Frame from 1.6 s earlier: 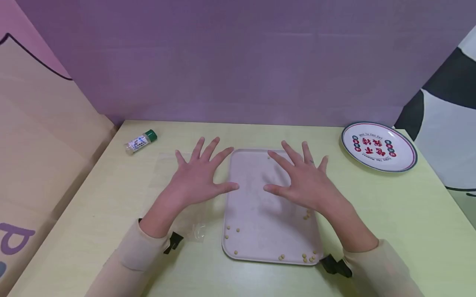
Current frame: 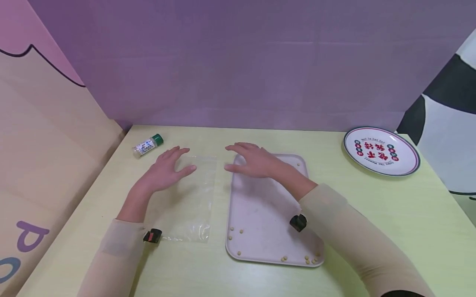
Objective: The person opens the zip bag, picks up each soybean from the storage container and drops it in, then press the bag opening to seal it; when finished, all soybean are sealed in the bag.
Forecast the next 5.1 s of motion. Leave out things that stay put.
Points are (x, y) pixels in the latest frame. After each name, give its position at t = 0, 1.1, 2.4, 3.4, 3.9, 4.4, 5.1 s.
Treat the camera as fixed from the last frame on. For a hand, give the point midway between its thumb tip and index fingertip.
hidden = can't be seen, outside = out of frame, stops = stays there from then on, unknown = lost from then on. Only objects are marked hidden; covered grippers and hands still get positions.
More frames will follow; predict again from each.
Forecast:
clear plastic zip bag: (184, 198) (184, 198) (182, 197) (182, 191) (186, 196) (188, 202) (189, 188)
left hand: (203, 158) (190, 159) (187, 161) (181, 149) (193, 153) (202, 159) (201, 151)
right hand: (236, 157) (216, 159) (220, 161) (219, 157) (218, 156) (220, 168) (229, 168)

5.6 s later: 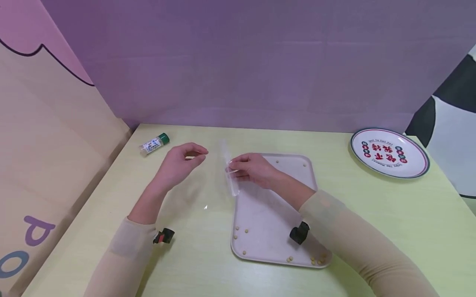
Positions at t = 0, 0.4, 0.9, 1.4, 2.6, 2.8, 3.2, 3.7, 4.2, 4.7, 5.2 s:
clear plastic zip bag: (202, 177) (206, 175) (208, 168) (207, 171) (207, 173) (207, 173) (206, 174) (208, 177) (210, 178) (215, 173) (217, 171)
left hand: (216, 155) (225, 157) (238, 161) (241, 165) (240, 168) (239, 168) (238, 167) (236, 161) (234, 155) (229, 156) (225, 159)
right hand: (239, 164) (239, 166) (239, 165) (237, 166) (239, 168) (238, 169) (237, 169) (237, 165) (237, 159) (246, 161) (254, 163)

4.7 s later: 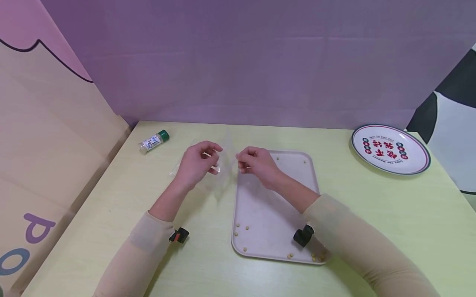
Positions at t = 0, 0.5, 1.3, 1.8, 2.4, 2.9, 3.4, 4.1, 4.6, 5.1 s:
left hand: (230, 154) (226, 156) (221, 151) (219, 152) (225, 156) (229, 156) stops
right hand: (246, 158) (254, 160) (263, 160) (267, 162) (262, 168) (258, 170) (272, 162) (302, 148) (312, 151) (313, 155)

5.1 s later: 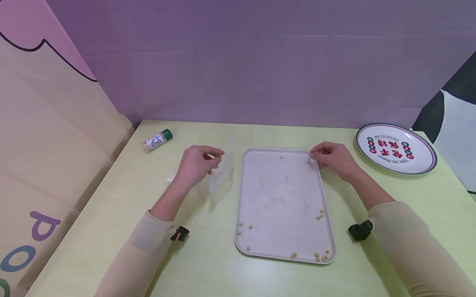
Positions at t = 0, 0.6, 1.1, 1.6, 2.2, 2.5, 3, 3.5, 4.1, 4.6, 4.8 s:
small yellow soybean: (309, 161) (309, 161) (309, 160) (308, 161) (309, 157) (306, 151) (285, 148) (271, 149) (250, 153) (239, 156) (235, 157)
right hand: (317, 154) (315, 159) (315, 160) (314, 161) (315, 158) (312, 151) (293, 149) (279, 149) (259, 155) (247, 158) (244, 158)

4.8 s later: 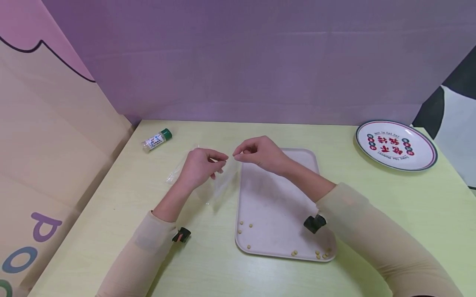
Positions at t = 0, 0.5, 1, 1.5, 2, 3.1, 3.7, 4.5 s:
right hand: (244, 157) (243, 157) (261, 148) (279, 145) (289, 145) (286, 153) stops

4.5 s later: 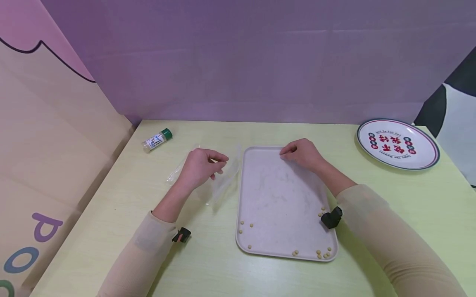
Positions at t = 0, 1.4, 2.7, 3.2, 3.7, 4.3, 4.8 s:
small yellow soybean: (281, 154) (264, 153) (239, 159) hidden hidden hidden hidden
right hand: (289, 155) (271, 155) (249, 160) (246, 165) (252, 163) (255, 189) (255, 215)

